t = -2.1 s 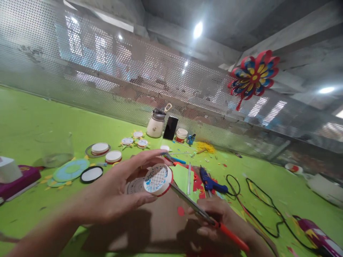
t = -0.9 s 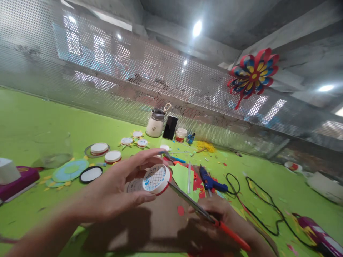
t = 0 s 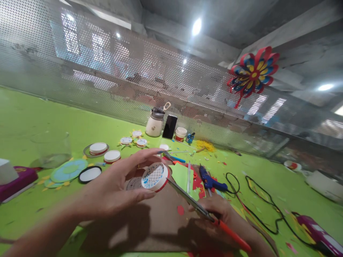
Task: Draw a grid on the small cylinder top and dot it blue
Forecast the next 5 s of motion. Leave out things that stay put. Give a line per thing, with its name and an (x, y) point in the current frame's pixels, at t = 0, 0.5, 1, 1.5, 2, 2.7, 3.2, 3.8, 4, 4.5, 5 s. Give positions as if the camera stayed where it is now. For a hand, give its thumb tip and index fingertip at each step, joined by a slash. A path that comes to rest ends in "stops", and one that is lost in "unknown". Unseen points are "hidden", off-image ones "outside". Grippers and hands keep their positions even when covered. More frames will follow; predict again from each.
short white and red paper cylinder: (155, 177) (156, 176) (156, 175) (157, 171) (158, 172) (162, 172) (161, 175) stops
large scissors with orange and yellow handles: (209, 216) (207, 215) (205, 213) (202, 208) (202, 205) (203, 201) (202, 204) stops
left hand: (155, 191)/(162, 151) (155, 191)/(163, 156) (157, 191)/(163, 163) (157, 184)/(163, 156) (160, 183)/(166, 159) (168, 182)/(167, 162) (168, 184)/(169, 166) (166, 183)/(170, 160) stops
right hand: (193, 221)/(193, 226) (197, 226)/(185, 221) (196, 229)/(183, 218) (195, 211)/(184, 205) (195, 210)/(186, 202) (196, 208)/(190, 194) stops

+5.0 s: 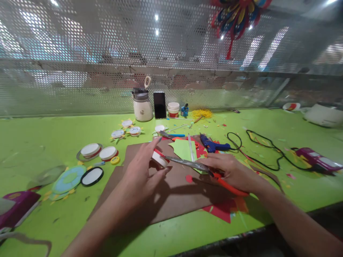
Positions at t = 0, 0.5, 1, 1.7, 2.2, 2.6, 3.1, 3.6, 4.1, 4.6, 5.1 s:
right hand: (203, 174)/(194, 166) (203, 175)/(194, 167) (207, 173)/(195, 166) (210, 173)/(196, 166) (211, 172)/(197, 168) (213, 171)/(198, 169) (216, 169)/(199, 168) (214, 172)/(198, 167) (215, 169)/(198, 168) (215, 167)/(201, 169) (210, 171)/(201, 169)

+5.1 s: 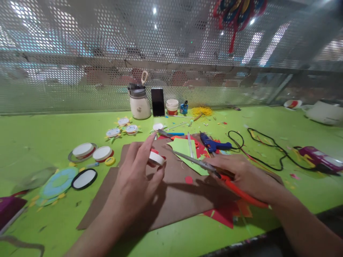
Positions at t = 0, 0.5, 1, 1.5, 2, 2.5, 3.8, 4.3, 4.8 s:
short white and red paper cylinder: (156, 158) (157, 157) (174, 170) (154, 161) (153, 168) (151, 166) (153, 164) (152, 166) (153, 167)
large scissors with orange and yellow handles: (215, 171) (215, 160) (205, 147) (210, 156) (206, 160) (207, 166) (205, 170) stops
left hand: (157, 163)/(156, 133) (170, 164)/(159, 146) (185, 179)/(178, 151) (147, 159)/(162, 151) (148, 144)/(166, 167) (145, 145)/(162, 162) (149, 146)/(162, 168) (151, 144)/(162, 164) (154, 145)/(163, 166)
right hand: (211, 173)/(201, 171) (209, 164)/(199, 158) (194, 160)/(187, 147) (214, 158)/(202, 148) (212, 160)/(200, 151) (201, 172)/(195, 162) (200, 175)/(193, 167) (204, 175)/(194, 168) (204, 177)/(195, 167)

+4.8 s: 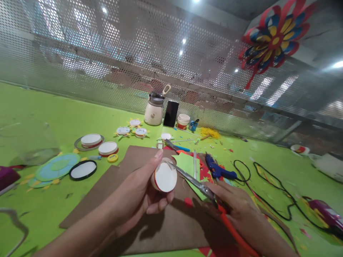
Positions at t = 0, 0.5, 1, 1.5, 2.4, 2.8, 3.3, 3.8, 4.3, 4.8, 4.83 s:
short white and red paper cylinder: (165, 176) (164, 175) (164, 176) (163, 175) (159, 171) (180, 199) (187, 209) (189, 213) (180, 193) (170, 167) (170, 166)
large scissors with orange and yellow handles: (212, 196) (213, 197) (213, 196) (214, 199) (217, 190) (223, 182) (213, 189) (220, 188) (221, 182) (245, 172) (240, 171)
left hand: (174, 152)/(173, 177) (173, 153)/(174, 173) (163, 153)/(174, 171) (162, 153)/(172, 168) (160, 149)/(168, 169) (188, 172)/(191, 214) (198, 183)/(197, 225) (200, 185)/(198, 227) (184, 170)/(191, 197) (181, 182)/(174, 154) (180, 180)/(172, 153)
right hand: (206, 202)/(199, 188) (211, 201)/(201, 188) (211, 199)/(200, 189) (205, 202)/(196, 191) (208, 192)/(202, 188) (205, 193)/(199, 174) (195, 204)/(191, 185) (201, 206)/(199, 187) (205, 194)/(202, 179) (227, 170)/(226, 161) (223, 173)/(220, 164)

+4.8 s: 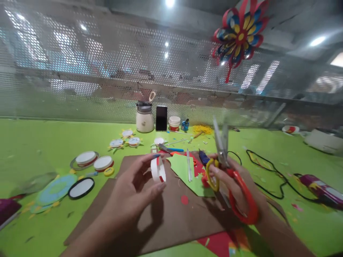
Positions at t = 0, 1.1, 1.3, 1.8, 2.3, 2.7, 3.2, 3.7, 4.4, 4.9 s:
short white and red paper cylinder: (159, 171) (146, 166) (148, 166) (148, 166) (150, 167) (151, 169) (154, 171) stops
large scissors with orange and yellow handles: (225, 163) (197, 193) (196, 194) (197, 194) (200, 193) (203, 194) (206, 195) stops
left hand: (168, 182)/(161, 158) (155, 175)/(147, 156) (154, 176)/(149, 151) (153, 172)/(149, 152) (150, 173)/(149, 149) (156, 174)/(152, 150) (158, 177)/(156, 154) (160, 176)/(156, 151) stops
right hand: (209, 168)/(209, 160) (197, 202)/(189, 187) (201, 202)/(189, 188) (204, 197)/(191, 187) (217, 202)/(195, 187) (217, 198)/(196, 186) (218, 195)/(200, 192) (213, 196)/(199, 194) (219, 197)/(198, 192) (220, 200)/(198, 193)

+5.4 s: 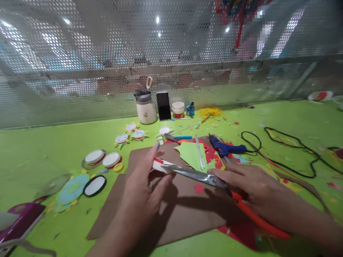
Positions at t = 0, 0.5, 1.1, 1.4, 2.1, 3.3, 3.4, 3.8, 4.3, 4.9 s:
short white and red paper cylinder: (162, 166) (162, 166) (163, 166) (162, 166) (162, 166) (171, 170) (173, 172) (176, 178) (177, 176) (174, 172)
large scissors with orange and yellow handles: (220, 183) (220, 182) (222, 183) (221, 182) (224, 186) (221, 163) (221, 158) (205, 161) (198, 161) (210, 156)
left hand: (168, 170)/(161, 146) (169, 171)/(162, 146) (170, 172)/(162, 146) (170, 172)/(163, 146) (169, 172)/(162, 145) (184, 178)/(176, 161) (187, 177)/(179, 164) (192, 184)/(179, 173) (194, 183)/(182, 171) (179, 179)/(173, 169)
right hand: (238, 186)/(211, 181) (236, 184)/(210, 180) (232, 184)/(212, 184) (236, 184)/(212, 182) (239, 186)/(214, 184) (207, 173)/(205, 163) (206, 173)/(201, 160) (191, 179)/(185, 162) (185, 180)/(190, 183) (197, 172)/(191, 156)

